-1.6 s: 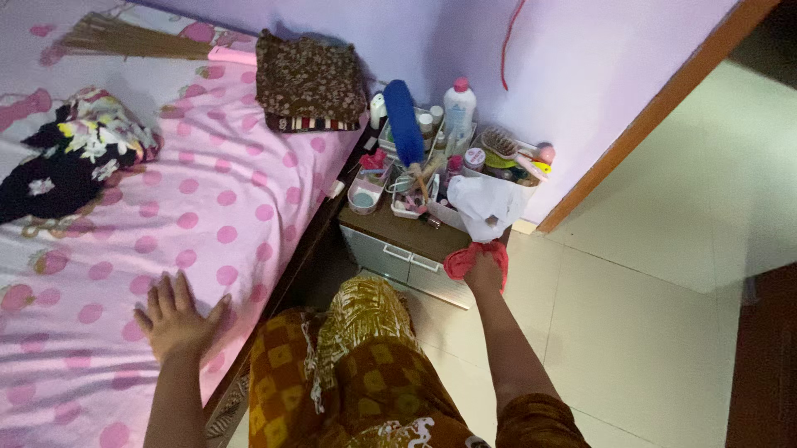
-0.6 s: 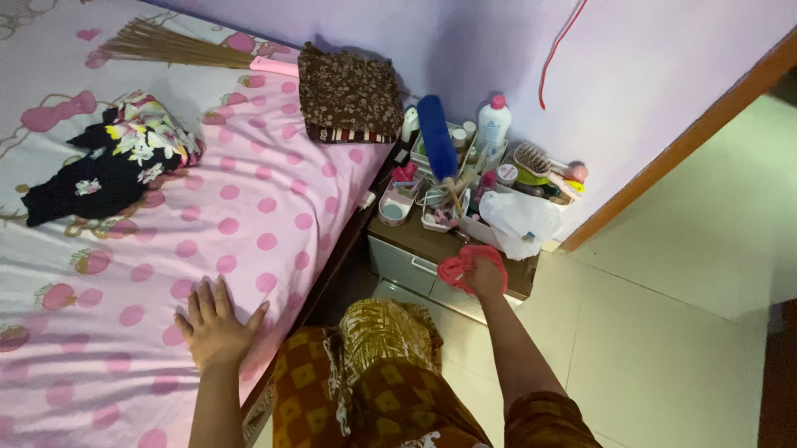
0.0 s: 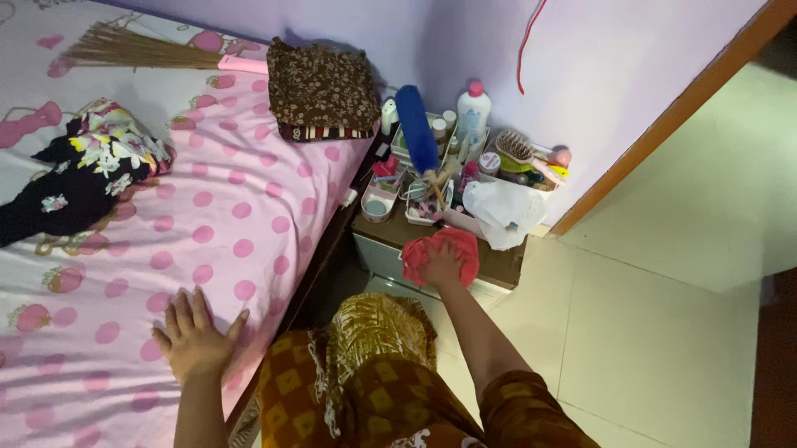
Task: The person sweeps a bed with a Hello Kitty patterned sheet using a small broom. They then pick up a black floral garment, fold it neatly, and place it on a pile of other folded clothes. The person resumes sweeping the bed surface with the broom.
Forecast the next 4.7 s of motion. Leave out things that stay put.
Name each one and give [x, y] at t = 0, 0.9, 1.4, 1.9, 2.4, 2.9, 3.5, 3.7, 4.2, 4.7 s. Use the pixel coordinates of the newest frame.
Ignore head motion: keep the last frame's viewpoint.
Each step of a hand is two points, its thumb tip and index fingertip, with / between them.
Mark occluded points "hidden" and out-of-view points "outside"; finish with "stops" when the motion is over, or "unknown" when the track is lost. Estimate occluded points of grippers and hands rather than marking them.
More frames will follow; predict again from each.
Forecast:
red cleaning cloth: [441, 255] [401, 244] [435, 255] [434, 254] [348, 225] [274, 225] [456, 251] [455, 250] [448, 267] [448, 267]
blue duster: [418, 134] [418, 134] [418, 134] [418, 134] [418, 134] [418, 134] [418, 134] [418, 134] [417, 148] [425, 73]
right hand: [420, 266]/[426, 234] [392, 233]/[390, 235] [428, 253]/[425, 243] [427, 257]/[437, 239] [363, 226]/[360, 212] [264, 255]/[256, 245] [443, 257]/[443, 247] [450, 237]/[452, 232] [427, 195]/[430, 194] [430, 190]/[428, 181]

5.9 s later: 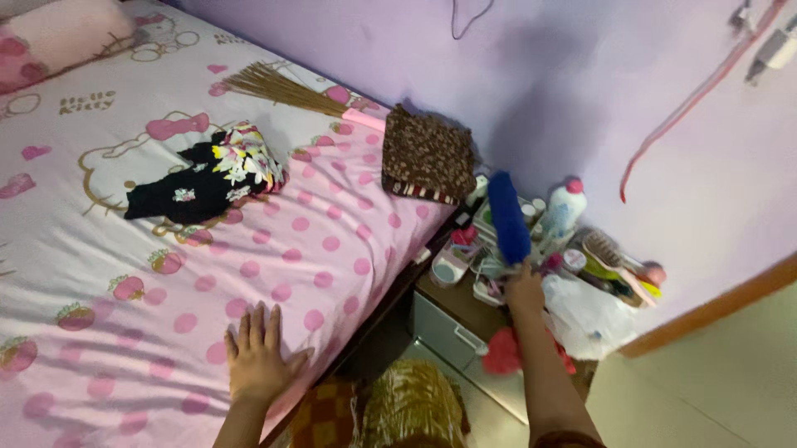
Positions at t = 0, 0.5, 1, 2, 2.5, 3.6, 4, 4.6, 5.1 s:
blue duster: [509, 225] [534, 240] stops
small broom with pink handle: [309, 98] [309, 98] [319, 93] [238, 216] [181, 314] [201, 399] [346, 340] [414, 303] [331, 325]
left hand: [310, 351]/[272, 304] [313, 346]/[276, 297] [322, 332]/[285, 287] [297, 320]/[274, 290] [177, 425]/[140, 417] [132, 386]/[64, 378] [208, 351]/[157, 326] [243, 395]/[189, 367] outside
right hand: [514, 275]/[529, 256] [420, 174]/[424, 144] [378, 120]/[382, 101] [339, 291]/[336, 262] [308, 346]/[290, 317] [343, 395]/[324, 374] [466, 389]/[459, 354] [520, 355]/[511, 326] [455, 371]/[445, 334]

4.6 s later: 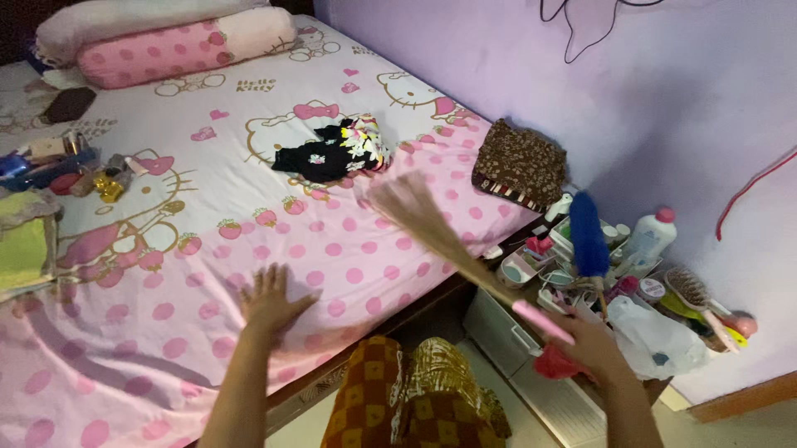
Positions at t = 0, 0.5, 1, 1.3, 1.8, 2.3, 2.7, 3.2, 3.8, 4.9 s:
small broom with pink handle: [461, 258] [393, 249] [306, 232] [254, 340] [190, 321] [97, 335] [43, 346] [267, 217] [365, 175] [432, 111]
left hand: [315, 296]/[284, 266] [192, 314]/[159, 300] [101, 372]/[42, 378] [63, 395]/[35, 406] outside outside outside [26, 407]/outside [254, 255]/[216, 233] [329, 286]/[303, 258]
right hand: [547, 336]/[545, 311] [482, 326]/[481, 296] [406, 296]/[400, 269] [384, 334]/[368, 312] [321, 309]/[303, 288] [264, 333]/[246, 307] [264, 327]/[249, 300] [320, 267]/[317, 250] [430, 273]/[433, 249] [442, 180]/[456, 162]

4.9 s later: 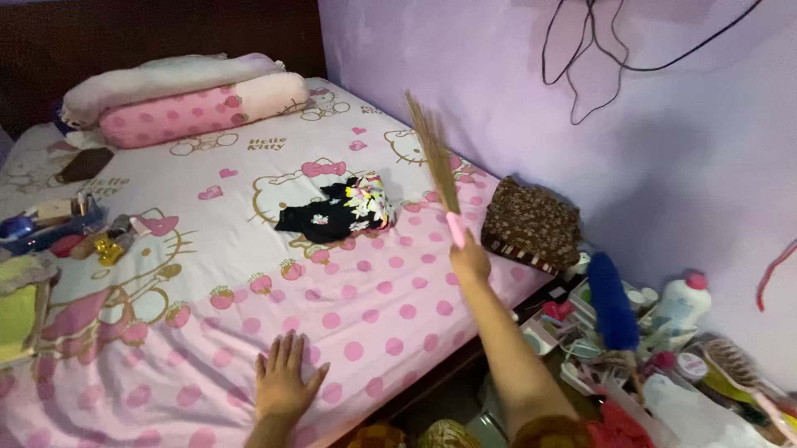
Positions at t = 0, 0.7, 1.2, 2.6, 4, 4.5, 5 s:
small broom with pink handle: [442, 177] [457, 207] stops
black floral garment: [337, 210] [340, 206] [324, 283] [316, 306] [175, 429] [202, 396] [196, 394]
left hand: [325, 368]/[298, 334] [330, 362]/[303, 326] [327, 364]/[300, 332] [313, 366]/[296, 340] [109, 445]/[101, 430] [113, 445]/[110, 430] outside
right hand: [453, 248]/[468, 230] [369, 231]/[372, 219] [337, 352]/[335, 351] [347, 299]/[354, 291] [275, 369]/[277, 351] [280, 350]/[270, 318] [305, 358]/[304, 331]

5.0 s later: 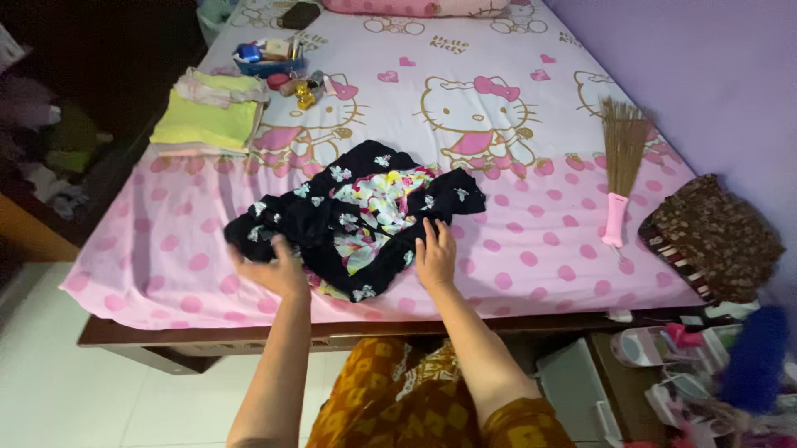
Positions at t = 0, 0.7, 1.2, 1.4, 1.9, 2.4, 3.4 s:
black floral garment: [359, 218] [357, 222] [350, 238] [351, 244] [360, 246] [360, 259] [376, 236]
left hand: [280, 238]/[234, 245] [385, 276]/[386, 259] [281, 270]/[252, 259] [295, 284]/[269, 295] [293, 258]/[307, 249] [256, 197]/[253, 186] [323, 260]/[312, 230]
right hand: [417, 241]/[426, 219] [422, 235]/[426, 222] [408, 257]/[413, 243] [360, 299]/[365, 296] [368, 297]/[350, 303] [476, 234]/[447, 221] [436, 257]/[445, 236]

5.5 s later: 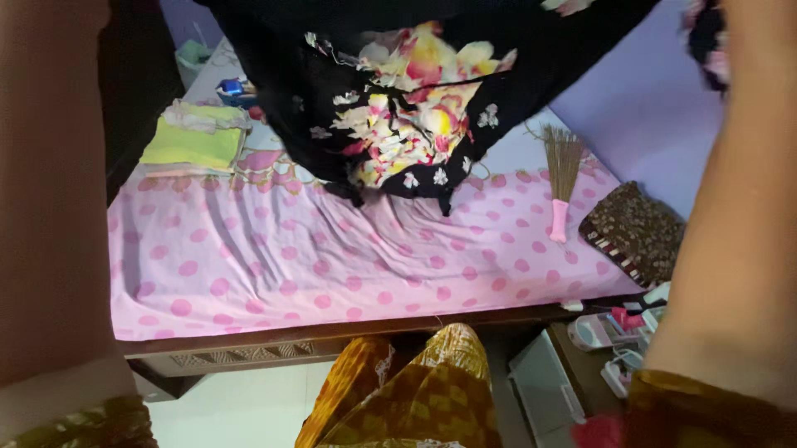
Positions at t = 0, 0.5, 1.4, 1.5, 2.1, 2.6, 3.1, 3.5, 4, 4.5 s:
black floral garment: [411, 87] [390, 192] [377, 260] [376, 259] [377, 259] [377, 259] [379, 260] [378, 262] [377, 266] [389, 265]
left hand: outside [253, 72]/[220, 57] [345, 278]/[333, 246] [330, 273]/[325, 249] [372, 283]/[366, 271] [351, 266]/[345, 256] [336, 261]/[329, 258] [326, 248]/[311, 244] stops
right hand: outside [524, 95]/[524, 96] [434, 263]/[442, 243] [434, 264]/[442, 244] [434, 264]/[443, 245] [435, 263]/[444, 245] [436, 265]/[444, 246] [437, 264]/[444, 246] [434, 236]/[441, 238] [466, 239]/[471, 235]

